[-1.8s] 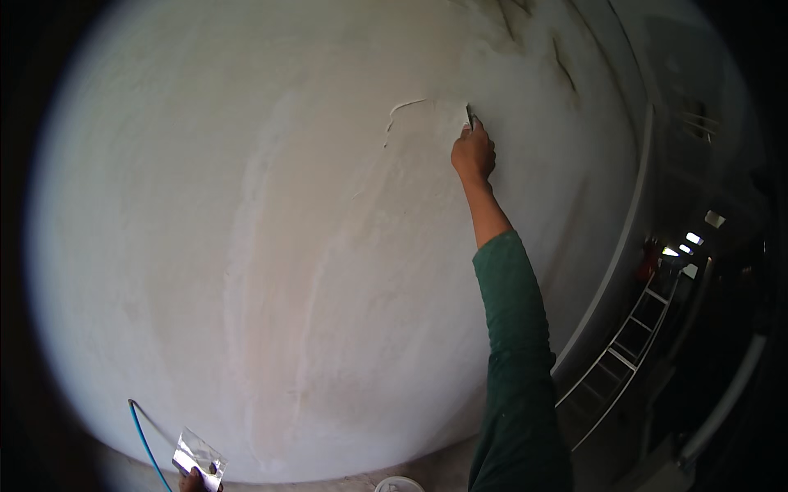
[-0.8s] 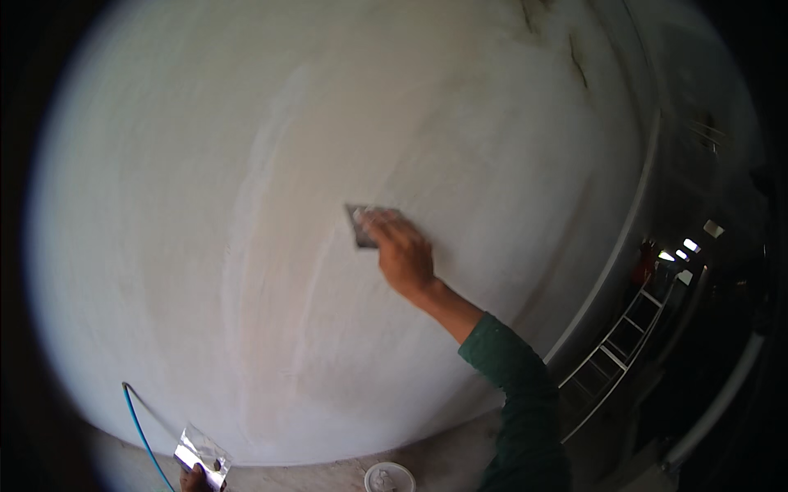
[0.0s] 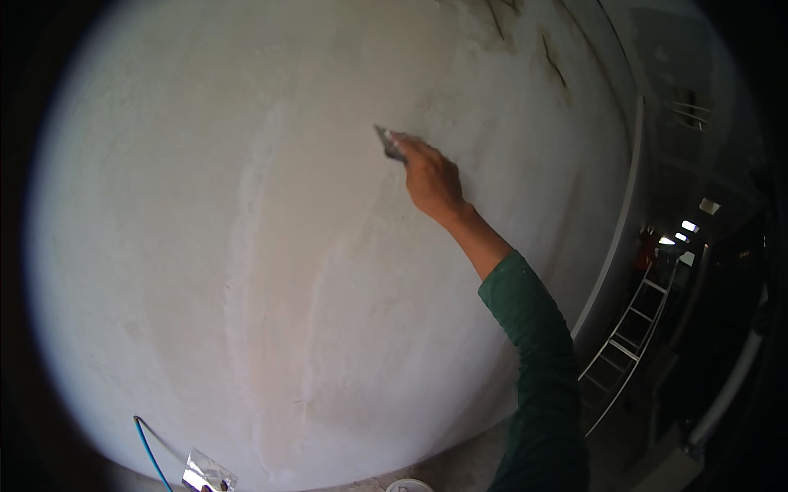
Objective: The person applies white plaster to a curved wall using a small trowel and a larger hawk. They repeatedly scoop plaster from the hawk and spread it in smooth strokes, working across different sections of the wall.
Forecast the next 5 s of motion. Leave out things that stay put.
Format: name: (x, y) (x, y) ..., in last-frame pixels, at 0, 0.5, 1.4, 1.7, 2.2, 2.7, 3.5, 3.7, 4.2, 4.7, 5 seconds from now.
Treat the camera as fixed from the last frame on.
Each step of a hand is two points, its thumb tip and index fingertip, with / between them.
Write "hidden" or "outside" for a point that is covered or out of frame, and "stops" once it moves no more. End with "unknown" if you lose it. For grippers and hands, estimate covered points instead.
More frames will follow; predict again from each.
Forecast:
plaster-smeared steel scraper: (392, 144) (405, 84) (369, 253) (359, 180) (346, 270) (326, 225) (299, 259) (340, 159) (306, 222) (356, 130) (371, 119)
shiny steel scraper: (209, 472) (213, 475) (212, 490) outside outside outside outside outside outside outside outside
left hand: (207, 489)/(205, 486) (210, 491)/outside outside outside outside outside outside outside outside outside outside
right hand: (411, 155)/(395, 136) (414, 99)/(412, 82) (376, 260)/(364, 238) (372, 194)/(350, 168) (354, 267)/(338, 242) (334, 245)/(325, 213) (305, 260)/(287, 233) (349, 181)/(341, 147) (308, 237)/(289, 213) (360, 137)/(358, 121) (380, 133)/(374, 105)

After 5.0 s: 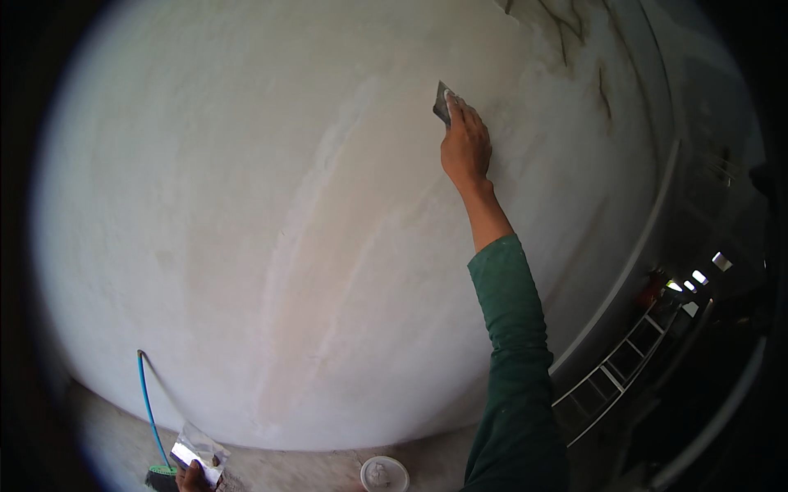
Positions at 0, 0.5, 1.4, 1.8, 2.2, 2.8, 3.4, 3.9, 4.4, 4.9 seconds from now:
plaster-smeared steel scraper: (447, 107) (362, 214) (444, 177) (491, 79) (432, 158) (375, 247) (447, 168) (479, 144) (386, 227) (344, 307)
shiny steel scraper: (199, 455) (196, 453) (200, 447) (201, 428) (196, 431) (180, 446) (212, 444) (225, 444) (213, 442) (211, 448)
left hand: (195, 464)/(195, 461) (190, 460)/(192, 468) (196, 458)/(195, 460) (198, 452)/(195, 453) (190, 442)/(186, 456) (174, 452)/(174, 460) (210, 454)/(209, 467) (219, 451)/(215, 449) (203, 449)/(200, 437) (200, 454)/(199, 446)
right hand: (452, 122)/(451, 96) (364, 226)/(354, 201) (447, 196)/(448, 167) (491, 97)/(497, 77) (436, 179)/(433, 146) (378, 260)/(374, 232) (453, 181)/(445, 155) (471, 166)/(481, 140) (391, 240)/(383, 210) (348, 312)/(337, 293)

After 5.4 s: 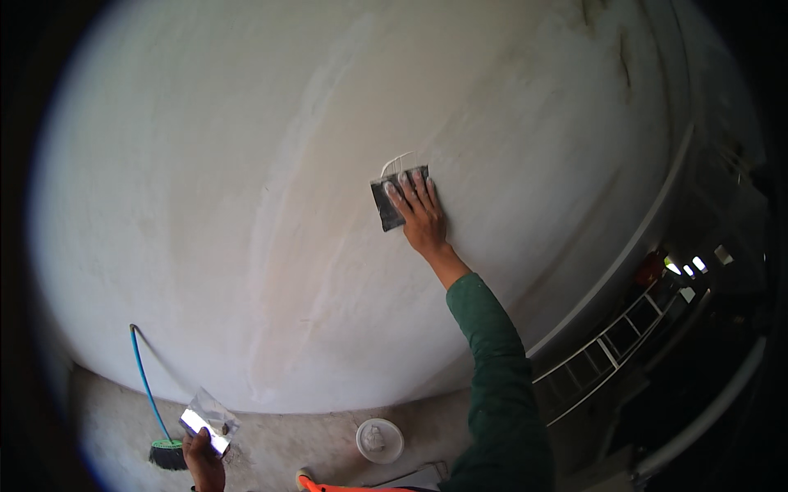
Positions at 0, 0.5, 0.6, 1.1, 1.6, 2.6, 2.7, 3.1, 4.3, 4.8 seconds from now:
plaster-smeared steel scraper: (400, 198) (426, 146) (411, 171) (329, 271) (385, 173) (360, 213) (389, 190) (297, 260) (384, 123) (404, 81)
shiny steel scraper: (209, 422) (206, 421) (203, 426) (178, 425) (191, 426) (186, 428) (185, 427) (182, 425) (176, 414) (183, 404)
left hand: (199, 431)/(198, 423) (196, 430)/(196, 422) (198, 433)/(198, 436) (170, 435)/(170, 420) (180, 435)/(181, 424) (177, 436)/(178, 430) (176, 436)/(177, 430) (173, 435)/(174, 430) (169, 421)/(170, 438) (178, 411)/(174, 421)
right hand: (405, 204)/(389, 184) (431, 167)/(430, 134) (414, 190)/(414, 158) (332, 282)/(332, 258) (386, 189)/(394, 163) (355, 234)/(369, 206) (370, 215)/(389, 188) (300, 271)/(288, 244) (388, 140)/(379, 109) (411, 104)/(409, 71)

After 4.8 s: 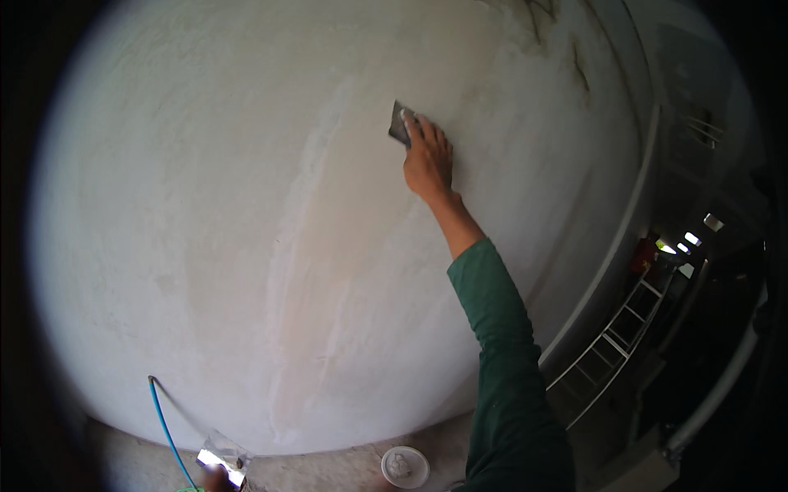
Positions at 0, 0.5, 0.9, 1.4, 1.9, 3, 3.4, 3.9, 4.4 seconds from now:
plaster-smeared steel scraper: (405, 125) (344, 265) (285, 379) (284, 418) (337, 446) (371, 134) (365, 125) (326, 247) (347, 197)
shiny steel scraper: (224, 458) (221, 468) (228, 447) (257, 432) (303, 442) outside outside outside outside
left hand: (220, 466)/(218, 476) (218, 475)/(218, 481) (224, 465)/(222, 454) (256, 437)/(258, 425) (311, 460)/(297, 448) outside outside outside outside
right hand: (414, 147)/(409, 116) (351, 279)/(334, 253) (283, 386)/(278, 375) (287, 414)/(276, 408) (349, 440)/(337, 440) (383, 155)/(370, 130) (383, 148)/(365, 123) (335, 259)/(313, 238) (356, 221)/(338, 196)

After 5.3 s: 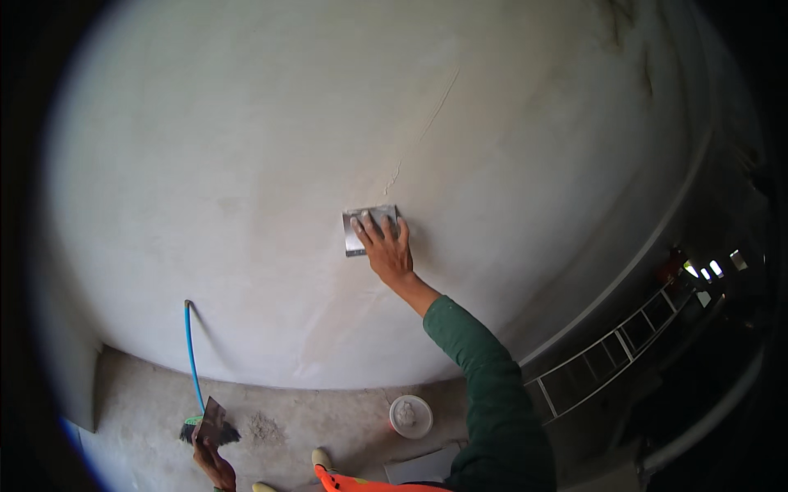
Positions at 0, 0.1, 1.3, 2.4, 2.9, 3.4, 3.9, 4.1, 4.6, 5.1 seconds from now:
plaster-smeared steel scraper: (369, 230) (366, 240) (451, 80) (454, 85) (470, 58) (468, 66) (437, 83) (445, 50) (435, 70) (425, 104)
shiny steel scraper: (211, 423) (211, 423) (217, 415) (216, 413) (215, 408) (216, 407) (216, 408) (217, 406) stops
left hand: (203, 437)/(201, 427) (202, 439)/(200, 428) (216, 428)/(214, 420) (209, 426)/(207, 419) (212, 423)/(208, 414) (212, 422)/(212, 414) (213, 422)/(212, 417) (215, 423)/(212, 415) (211, 415)/(214, 412) (213, 414)/(215, 409)
right hand: (377, 234)/(360, 211) (369, 251)/(353, 230) (461, 99)/(447, 68) (462, 111)/(462, 79) (477, 85)/(470, 52) (479, 86)/(467, 56) (451, 99)/(430, 69) (448, 70)/(439, 37) (446, 83)/(427, 59) (435, 118)/(411, 93)

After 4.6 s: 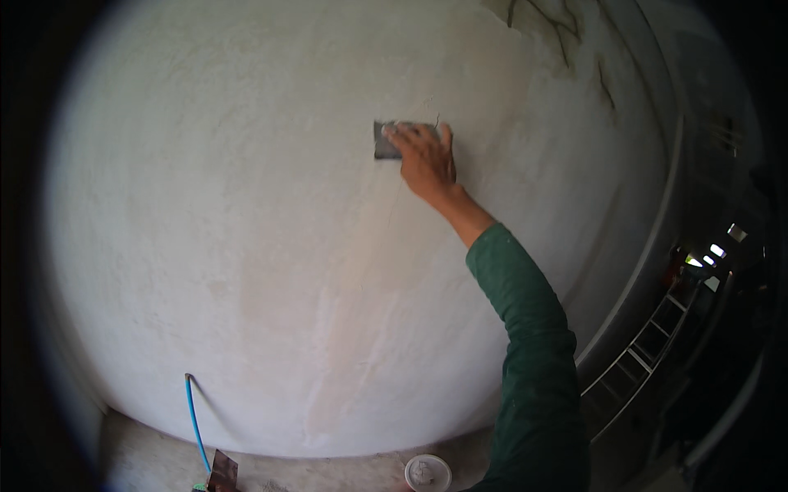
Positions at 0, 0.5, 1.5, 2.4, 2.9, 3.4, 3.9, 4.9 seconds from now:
plaster-smeared steel scraper: (400, 140) (396, 175) (445, 105) (334, 348) (470, 147) (389, 278) (307, 436) (331, 422)
shiny steel scraper: (223, 472) (224, 471) (218, 470) (206, 477) (209, 474) (210, 474) (285, 462) outside
left hand: (220, 483)/(224, 481) (223, 482)/(224, 479) (217, 482)/(216, 477) outside/(187, 481) (201, 486)/(199, 474) (195, 485)/(204, 481) (274, 471)/(274, 461) outside
right hand: (412, 152)/(391, 130) (406, 187)/(380, 167) (457, 127)/(447, 100) (336, 356)/(321, 334) (470, 170)/(477, 140) (393, 290)/(380, 265) (320, 441)/(306, 430) (336, 425)/(333, 420)

